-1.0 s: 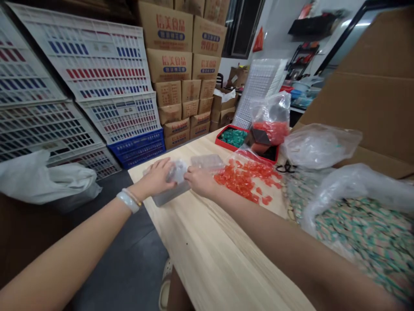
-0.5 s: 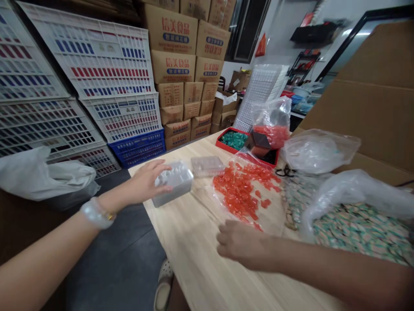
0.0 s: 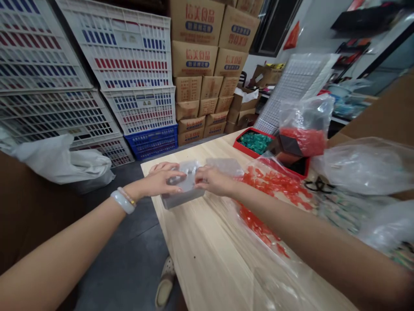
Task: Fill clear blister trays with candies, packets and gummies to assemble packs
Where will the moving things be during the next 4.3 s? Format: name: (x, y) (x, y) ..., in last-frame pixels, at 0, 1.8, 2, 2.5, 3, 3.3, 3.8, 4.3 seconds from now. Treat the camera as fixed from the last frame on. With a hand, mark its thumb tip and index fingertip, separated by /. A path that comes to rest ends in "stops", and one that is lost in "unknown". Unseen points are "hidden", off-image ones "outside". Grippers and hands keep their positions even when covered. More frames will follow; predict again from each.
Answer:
clear blister tray: (285, 289) outside outside hidden hidden hidden hidden hidden
clear blister tray: (183, 175) outside stops
clear blister tray: hidden hidden hidden (183, 175) (183, 176) (225, 294) (226, 284) (226, 284)
left hand: (182, 192)/(185, 177) (235, 259)/(235, 230) (186, 191)/(188, 175) unknown
right hand: (195, 186)/(195, 186) outside (217, 217)/(213, 203) (197, 184)/(194, 182) (196, 186)/(193, 188) (247, 252)/(243, 232) (196, 185)/(195, 182) (196, 182)/(196, 182)

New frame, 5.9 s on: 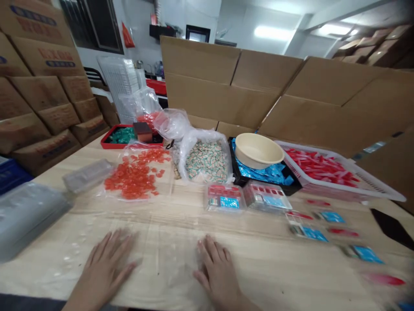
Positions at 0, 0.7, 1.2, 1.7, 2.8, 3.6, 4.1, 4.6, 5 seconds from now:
clear blister tray: (191, 263) (221, 222) (205, 207) hidden (207, 225) stops
clear blister tray: (165, 255) (186, 232) (184, 227) stops
clear blister tray: (113, 259) (126, 245) stops
red gummy: hidden hidden hidden hidden (164, 189) (177, 196) (177, 209) (175, 198) (176, 205)
left hand: (135, 266)/(136, 238) (191, 252)/(202, 229) (148, 189)/(150, 185) (152, 176)/(152, 177) (167, 186)/(165, 185) (172, 205)/(170, 196) (174, 220)/(180, 210) (178, 202)/(180, 206) (179, 210)/(180, 213)
right hand: (196, 271)/(198, 242) (205, 216)/(203, 195) (214, 210)/(206, 195) (164, 172)/(159, 174) (168, 187)/(168, 189) (180, 202)/(178, 204) (182, 212)/(179, 216) (179, 206)/(175, 201) (181, 212)/(180, 211)

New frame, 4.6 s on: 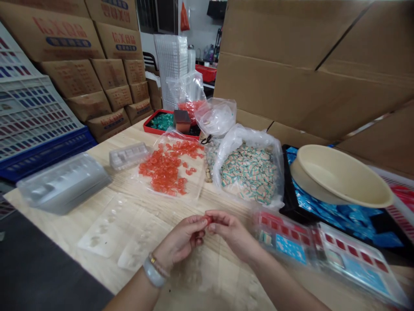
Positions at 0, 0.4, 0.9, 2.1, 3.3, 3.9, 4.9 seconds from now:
red gummy: (208, 219) (208, 231) (205, 241) (196, 224) stops
left hand: (209, 221)/(210, 225) (209, 233)/(208, 235) (205, 238)/(206, 248) (191, 207)/(197, 189) unknown
right hand: (208, 226)/(205, 217) (211, 237)/(210, 232) (204, 246)/(203, 239) (188, 167)/(187, 161) (166, 147)/(170, 148) (188, 150)/(191, 149) (192, 172)/(193, 173)

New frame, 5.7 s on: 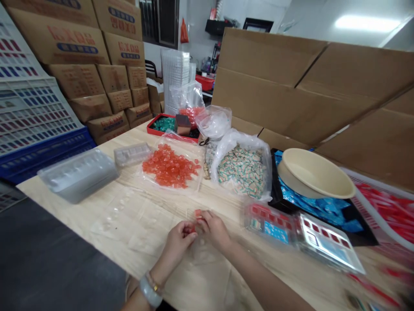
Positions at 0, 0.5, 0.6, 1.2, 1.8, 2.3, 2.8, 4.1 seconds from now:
red gummy: hidden (205, 236) (206, 238) (205, 239) (199, 231) (198, 228) (196, 231) (196, 231)
left hand: (196, 235)/(197, 228) (212, 242)/(203, 236) (214, 245)/(205, 238) (207, 236)/(204, 243) (196, 237)/(198, 231) (199, 229)/(203, 227) (197, 167)/(199, 168) (195, 189)/(197, 183)
right hand: (201, 220)/(196, 219) (208, 237)/(208, 235) (208, 238)/(210, 238) (205, 232)/(210, 238) (205, 237)/(200, 237) (205, 232)/(198, 232) (203, 164)/(199, 165) (201, 190)/(197, 189)

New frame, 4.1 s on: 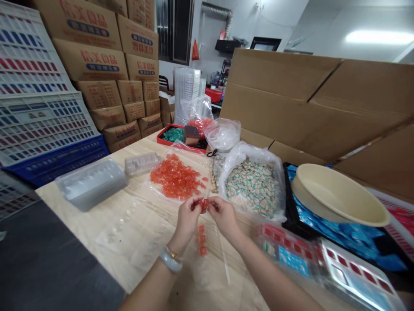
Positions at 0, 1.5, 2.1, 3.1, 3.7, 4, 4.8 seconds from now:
small brown box: (191, 136) (190, 133) (190, 134) (200, 139) stops
red gummy: (204, 206) (180, 192) (177, 191) (183, 203) (206, 248) (205, 249) (214, 248)
left hand: (203, 204)/(205, 198) (180, 190)/(184, 189) (179, 187)/(183, 192) (182, 204)/(185, 203) (203, 245)/(209, 243) (201, 248)/(206, 247) (207, 243)/(211, 234)
right hand: (208, 206)/(204, 204) (194, 127)/(194, 129) (189, 138)/(189, 139) (188, 204)/(187, 208) (210, 248)/(209, 250) (212, 253)/(207, 259) (219, 246)/(217, 253)

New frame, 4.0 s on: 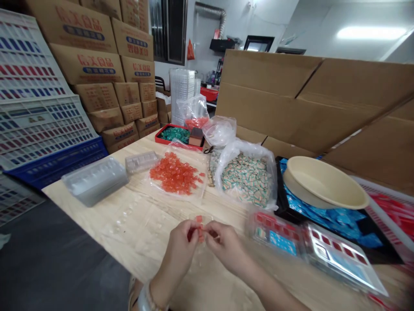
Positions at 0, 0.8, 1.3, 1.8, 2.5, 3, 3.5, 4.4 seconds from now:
clear blister tray: hidden hidden hidden hidden hidden (251, 272) (251, 272) (233, 272)
clear blister tray: (203, 248) (203, 248) (203, 248) (203, 248) (203, 248) (203, 248) (203, 248) (202, 236)
red gummy: (201, 232) (210, 231) (203, 230) (200, 245) (200, 245) (200, 245) (200, 245) (198, 237)
red gummy: hidden hidden hidden (181, 248) (201, 263) (206, 278) (201, 255) hidden
left hand: (197, 230)/(202, 230) (203, 226)/(206, 219) (208, 229)/(207, 234) (191, 247)/(191, 238) (209, 272)/(203, 264) (207, 276)/(196, 284) (191, 256)/(191, 245) (195, 255)/(204, 245)
right hand: (207, 234)/(203, 240) (214, 229)/(212, 235) (207, 235)/(199, 227) (204, 250)/(199, 252) (203, 267)/(207, 270) (206, 277)/(210, 281) (204, 260)/(196, 257) (227, 263)/(223, 244)

